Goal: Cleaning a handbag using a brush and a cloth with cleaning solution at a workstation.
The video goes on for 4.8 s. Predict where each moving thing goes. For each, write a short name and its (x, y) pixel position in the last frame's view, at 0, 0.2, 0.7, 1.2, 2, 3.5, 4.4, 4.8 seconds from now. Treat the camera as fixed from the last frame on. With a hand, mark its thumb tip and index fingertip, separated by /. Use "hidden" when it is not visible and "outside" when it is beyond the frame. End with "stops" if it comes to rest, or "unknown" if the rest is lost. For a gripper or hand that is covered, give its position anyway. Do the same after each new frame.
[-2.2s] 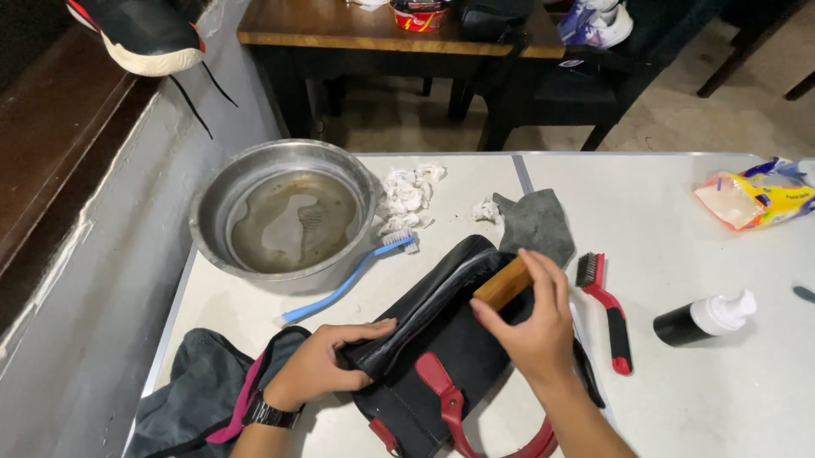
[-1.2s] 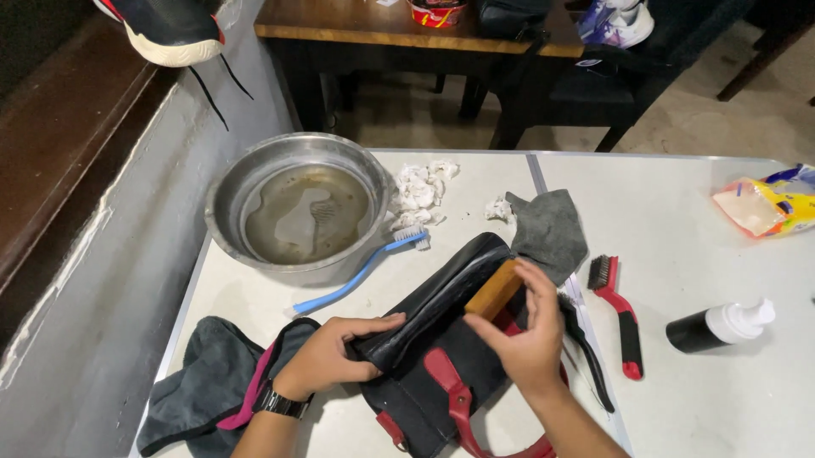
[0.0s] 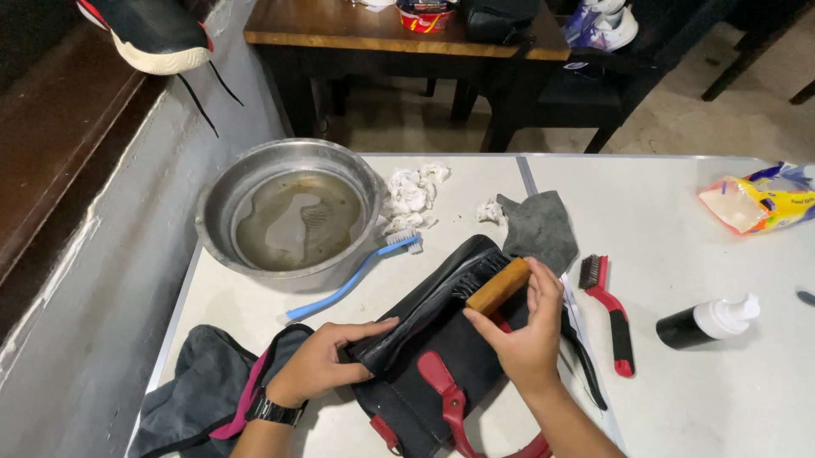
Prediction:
wooden brush with black bristles: (493, 284) (446, 325) (461, 314) (492, 288) (452, 320) (490, 291) (442, 332) (439, 335)
right hand: (472, 311)/(532, 262) (425, 368)/(472, 299) (438, 356)/(486, 289) (471, 318)/(521, 266) (431, 360)/(474, 297) (465, 318)/(511, 264) (422, 381)/(460, 307) (419, 384)/(453, 311)

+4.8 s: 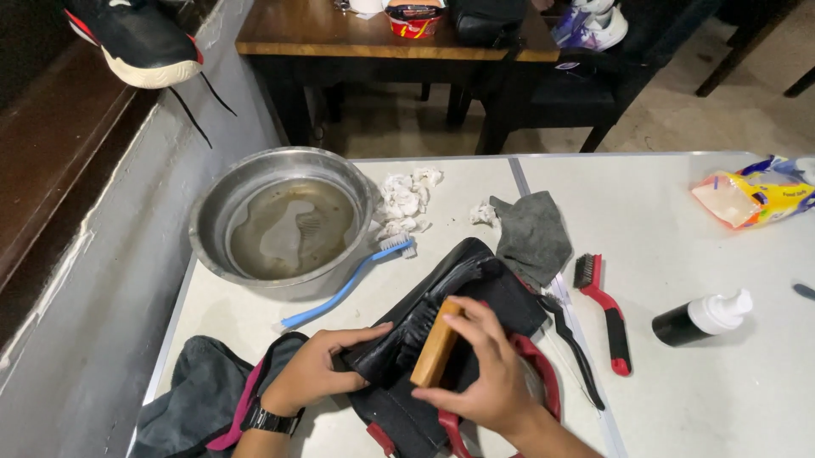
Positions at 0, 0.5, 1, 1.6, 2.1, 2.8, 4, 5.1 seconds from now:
wooden brush with black bristles: (433, 341) (440, 333) (461, 314) (441, 338) (441, 332) (445, 328) (456, 317) (667, 411)
right hand: (414, 391)/(446, 316) (420, 373)/(458, 306) (441, 346)/(478, 284) (418, 379)/(451, 306) (420, 373)/(462, 300) (423, 369)/(464, 301) (431, 354)/(475, 292) (647, 423)/(730, 397)

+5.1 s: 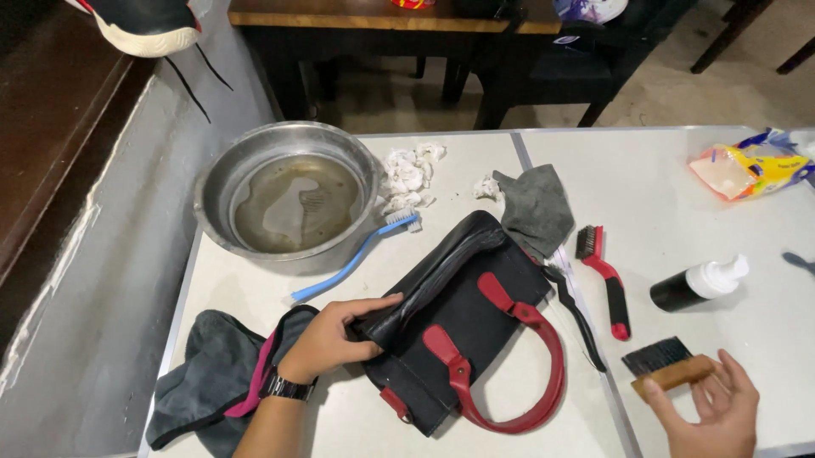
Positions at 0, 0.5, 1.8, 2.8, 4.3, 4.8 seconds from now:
wooden brush with black bristles: (666, 368) (682, 371) stops
small grey cloth: (535, 209) (535, 209) (398, 327) (424, 340) (448, 281) (396, 349)
right hand: (645, 381)/(724, 355) (643, 363)/(716, 340) (457, 363)/(389, 333) (450, 343)/(415, 320) (471, 280)/(453, 258) (429, 344)/(403, 326)

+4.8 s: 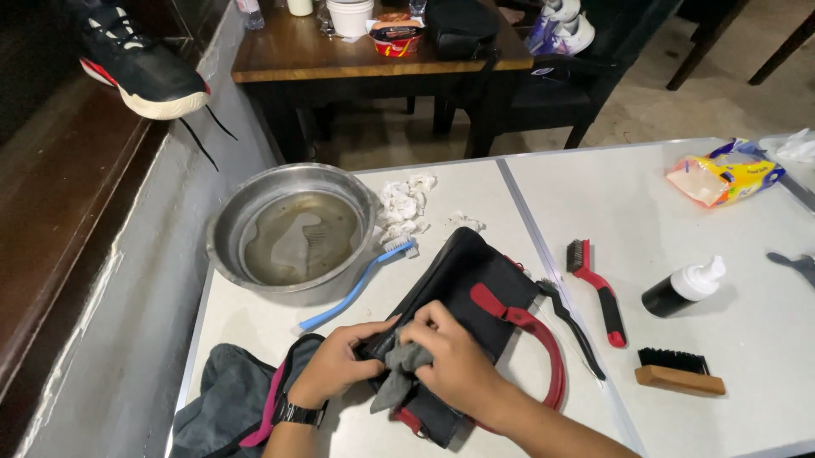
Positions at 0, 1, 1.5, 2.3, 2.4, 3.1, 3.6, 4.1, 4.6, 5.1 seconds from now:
black handbag with red handles: (455, 335) (455, 334) (456, 330) (453, 334) (451, 334) (452, 339) (450, 338) (447, 338) (431, 338) (443, 346)
small grey cloth: (401, 369) (475, 267) (410, 342) (437, 425) (444, 445) (516, 250) (536, 248) stops
left hand: (382, 363)/(401, 319) (387, 366)/(406, 321) (386, 364)/(400, 320) (386, 364)/(405, 317) (386, 366)/(405, 317) (389, 366)/(404, 319) (385, 370)/(401, 319) (377, 362)/(394, 317) (382, 393)/(413, 357) (463, 455)/(466, 413)
right hand: (432, 363)/(407, 346) (486, 252)/(483, 234) (433, 346)/(409, 328) outside (461, 421)/(461, 407) (521, 262)/(523, 229) (524, 274)/(524, 254) (510, 283)/(509, 260) (512, 281)/(504, 260) (500, 281)/(492, 254)

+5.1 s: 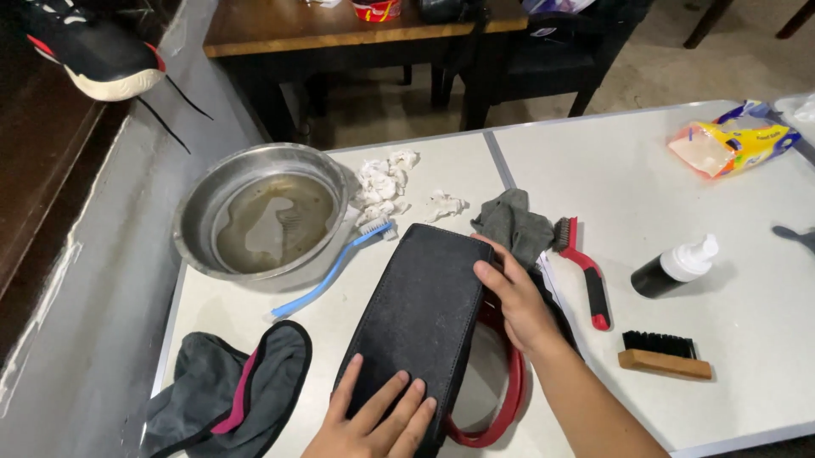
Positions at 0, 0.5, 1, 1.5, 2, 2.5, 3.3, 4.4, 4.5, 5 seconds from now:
black handbag with red handles: (415, 333) (422, 364) (416, 378) (427, 383) (449, 353) (451, 334) (456, 348) (451, 344) stops
left hand: (431, 444)/(437, 402) (364, 356)/(376, 310) (348, 333)/(398, 306) (330, 342)/(372, 303) (335, 333)/(341, 274) (341, 341)/(381, 321) (375, 418)/(393, 367) (369, 369)/(410, 342) (365, 365)/(404, 343) (367, 366)/(399, 350)
right hand: (476, 265)/(472, 235) (440, 310)/(422, 271) (422, 335)/(421, 316) (471, 292)/(450, 284) (592, 357)/(550, 305) (568, 243)/(518, 257) (537, 242)/(499, 257) (547, 241)/(503, 252) (544, 241)/(500, 253) (539, 240)/(498, 251)

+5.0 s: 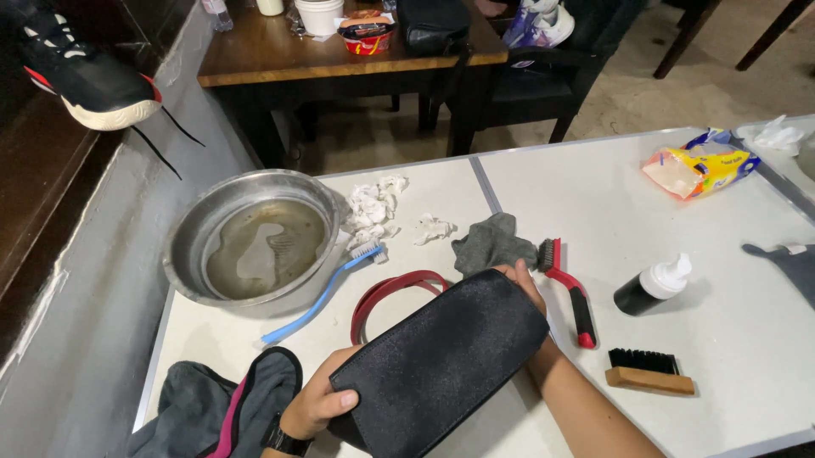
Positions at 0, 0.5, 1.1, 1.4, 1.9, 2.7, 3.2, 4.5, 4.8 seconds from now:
black handbag with red handles: (439, 361) (439, 361) (440, 360) (437, 357) (428, 348) stops
left hand: (360, 387)/(391, 371) (359, 386)/(393, 367) (358, 383)/(390, 367) (358, 382)/(381, 372) (361, 373)/(384, 359) (367, 375)/(391, 342) stops
right hand: (525, 260)/(486, 271) (524, 257)/(488, 268) (522, 257)/(492, 269) (528, 258)/(493, 266) (536, 277)/(496, 262) (521, 269)/(489, 258) stops

